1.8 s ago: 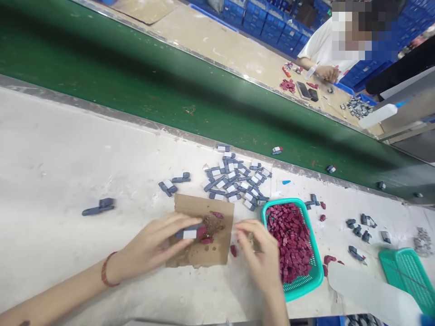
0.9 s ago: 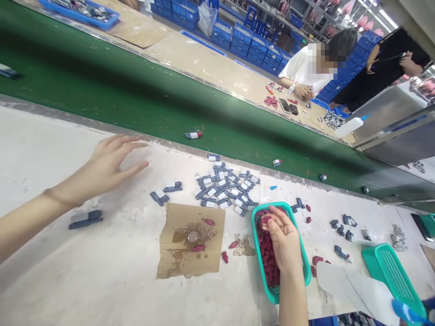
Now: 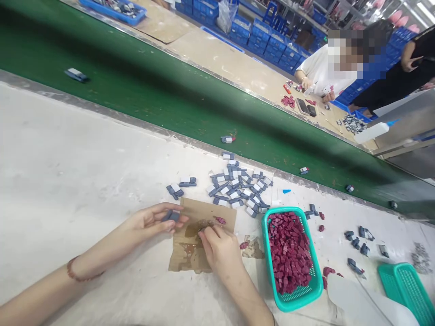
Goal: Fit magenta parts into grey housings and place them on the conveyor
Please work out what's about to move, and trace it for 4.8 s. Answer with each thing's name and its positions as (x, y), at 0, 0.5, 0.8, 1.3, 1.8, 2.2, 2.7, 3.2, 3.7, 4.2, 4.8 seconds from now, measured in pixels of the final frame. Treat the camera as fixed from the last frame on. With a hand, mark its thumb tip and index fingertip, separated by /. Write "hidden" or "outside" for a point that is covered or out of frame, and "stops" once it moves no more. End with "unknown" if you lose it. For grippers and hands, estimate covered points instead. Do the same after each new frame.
grey housing with white label: (173, 216) (177, 211) (182, 217) (187, 224) (190, 230) (191, 236) (199, 244) (207, 148) (219, 137) stops
grey housing with white label: (76, 75) (76, 75) (76, 75) (76, 75) (76, 75) (76, 75) (76, 75) (76, 75) (153, 105) (186, 118) (175, 212)
small magenta part: hidden hidden (206, 227) (200, 228) (200, 229) (201, 234) (212, 246) (218, 152) (226, 140) stops
small magenta part: hidden hidden hidden hidden hidden hidden hidden hidden hidden (281, 230) (214, 227)
left hand: (179, 220)/(185, 211) (184, 208)/(185, 201) (187, 214)/(187, 207) (192, 228)/(192, 220) (194, 238)/(189, 233) (194, 242)/(191, 243) (192, 243)/(196, 247) (207, 148)/(204, 144) (188, 128)/(191, 121) (191, 125)/(192, 118) (198, 217)/(198, 213)
right hand: (203, 231)/(201, 241) (204, 227)/(202, 241) (212, 223)/(210, 231) (211, 220)/(212, 235) (210, 221)/(213, 238) (207, 225)/(209, 242) (207, 234)/(204, 246) (282, 236)/(275, 226) (273, 223)/(266, 225) (285, 230)/(281, 218) (213, 226)/(211, 225)

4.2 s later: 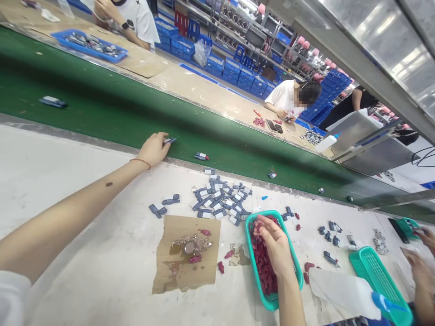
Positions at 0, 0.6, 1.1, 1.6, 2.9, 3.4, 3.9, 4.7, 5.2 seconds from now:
grey housing with white label: (169, 140) (165, 209) (168, 219) (173, 227) (183, 243) (176, 184) (180, 143) (263, 171) (263, 171)
grey housing with white label: (52, 101) (52, 101) (52, 101) (52, 101) (52, 101) (52, 101) (52, 101) (179, 171) (169, 212)
small magenta part: (258, 226) (193, 230) (180, 232) (190, 230) (192, 239) (183, 183) (187, 143) (207, 152) (207, 152)
left hand: (172, 145)/(173, 139) (182, 224)/(182, 222) (174, 230)/(178, 223) (179, 244)/(175, 234) (183, 254)/(182, 251) (187, 186)/(189, 180) (184, 138)/(184, 134) (181, 169)/(184, 172) (182, 225)/(184, 218)
right hand: (260, 226)/(257, 218) (197, 234)/(195, 233) (189, 241)/(180, 245) (197, 231)/(197, 235) (199, 241)/(195, 249) unknown

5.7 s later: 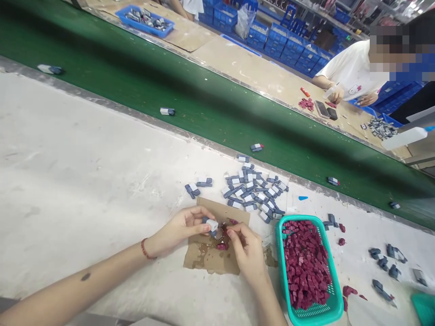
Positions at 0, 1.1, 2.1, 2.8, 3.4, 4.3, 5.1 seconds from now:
grey housing with white label: (211, 225) (216, 232) (205, 127) (302, 169) stops
grey housing with white label: (167, 111) (167, 111) (167, 111) (230, 175) (222, 227) (206, 208) (212, 231)
small magenta part: hidden hidden hidden (300, 253) (232, 238) (218, 231) (223, 233)
left hand: (214, 227)/(213, 221) (216, 236)/(210, 228) (204, 126)/(205, 124) (230, 162)/(229, 165) (228, 236)/(225, 223) (215, 217)/(217, 205) (217, 233)/(209, 246)
right hand: (231, 229)/(226, 235) (224, 229)/(220, 236) (302, 251)/(295, 248) (295, 242)/(285, 239) (227, 234)/(227, 233) (223, 236)/(216, 239) (229, 239)/(227, 238)

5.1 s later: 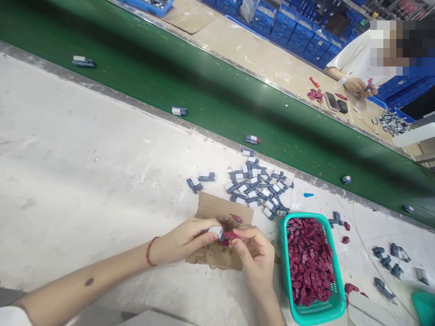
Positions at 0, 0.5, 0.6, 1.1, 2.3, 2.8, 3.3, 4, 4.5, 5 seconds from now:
grey housing with white label: (216, 233) (216, 236) (216, 236) (229, 222) (360, 175) stops
grey housing with white label: (179, 111) (179, 111) (179, 111) (179, 111) (212, 181) (216, 211) (215, 216) (217, 234) (217, 236) (220, 239)
small magenta part: (230, 236) (225, 238) (224, 238) (238, 223) (358, 170) stops
small magenta part: hidden hidden hidden hidden (302, 257) (229, 235) (230, 235) (233, 234) (224, 234) (228, 240)
left hand: (221, 232)/(212, 244) (221, 236)/(214, 245) (221, 237)/(214, 245) (227, 220)/(229, 220) (223, 168)/(218, 173) (217, 213)/(216, 203) (217, 225)/(219, 211) (217, 225)/(210, 242) (218, 228)/(213, 242) (221, 234)/(213, 247)
right hand: (233, 238)/(231, 236) (227, 238)/(222, 240) (227, 239)/(222, 242) (244, 239)/(239, 226) (286, 237)/(275, 230) (227, 236)/(219, 235) (226, 237)/(217, 238) (233, 237)/(231, 236) (227, 237)/(220, 237) (226, 236)/(219, 239)

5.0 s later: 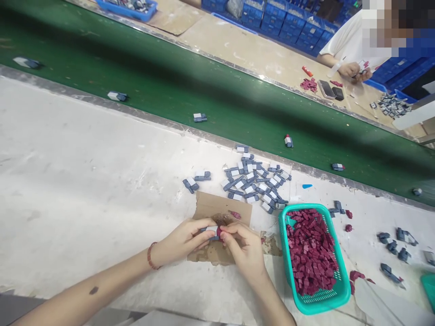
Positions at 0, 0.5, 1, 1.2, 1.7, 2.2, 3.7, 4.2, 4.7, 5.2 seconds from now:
grey housing with white label: (212, 233) (207, 192) (210, 127) (235, 135) (319, 161) stops
grey housing with white label: (200, 117) (200, 117) (200, 117) (236, 132) (224, 171) (200, 217) (209, 222) (209, 226) (213, 229) (213, 132)
small magenta part: (219, 233) (216, 191) (265, 177) (283, 172) (324, 160) stops
small magenta part: hidden hidden hidden (310, 233) (264, 226) (229, 223) (224, 222) (219, 227) (224, 230) (223, 137)
left hand: (218, 230)/(212, 243) (209, 192)/(207, 182) (219, 130)/(218, 123) (233, 135)/(235, 128) (229, 156)/(230, 159) (206, 210)/(206, 206) (215, 228)/(212, 218) (217, 232)/(211, 224) (224, 237)/(221, 227) (221, 135)/(217, 131)
right hand: (223, 231)/(217, 235) (305, 239)/(293, 230) (307, 229)/(299, 230) (320, 235)/(310, 232) (269, 226)/(255, 219) (230, 221)/(225, 221) (231, 214)/(230, 225) (222, 222)/(221, 233) (227, 224)/(224, 235) (300, 223)/(290, 219)

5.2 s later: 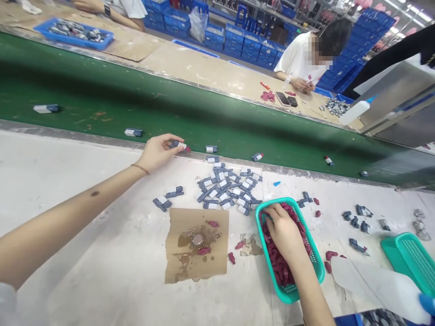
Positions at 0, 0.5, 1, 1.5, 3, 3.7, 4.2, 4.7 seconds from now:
grey housing with white label: (178, 146) (265, 158) stops
grey housing with white label: (211, 149) (223, 151) (207, 150) (164, 221) (176, 236) (195, 142) (202, 143) (202, 143)
grey housing with white label: (134, 132) (134, 132) (134, 132) (134, 132) (134, 132) (134, 132) (232, 149) (153, 205)
small magenta part: (187, 149) (214, 153) (237, 155) (255, 157) stops
small magenta part: hidden (275, 215) (209, 229) hidden (187, 235) (199, 141) (204, 141) (211, 143)
small magenta part: hidden hidden hidden hidden hidden hidden (268, 221) (196, 235)
left hand: (187, 147)/(184, 145) (223, 154)/(225, 150) (211, 153)/(210, 152) (176, 223)/(180, 214) (187, 244)/(186, 237) (202, 145)/(203, 141) (230, 153)/(233, 147) (177, 195)/(176, 200)
right hand: (271, 216)/(263, 214) (268, 215)/(266, 216) (209, 229)/(205, 228) (194, 235)/(196, 245) (194, 234)/(187, 238) (273, 219)/(269, 221) (271, 219)/(267, 216) (200, 234)/(194, 241)

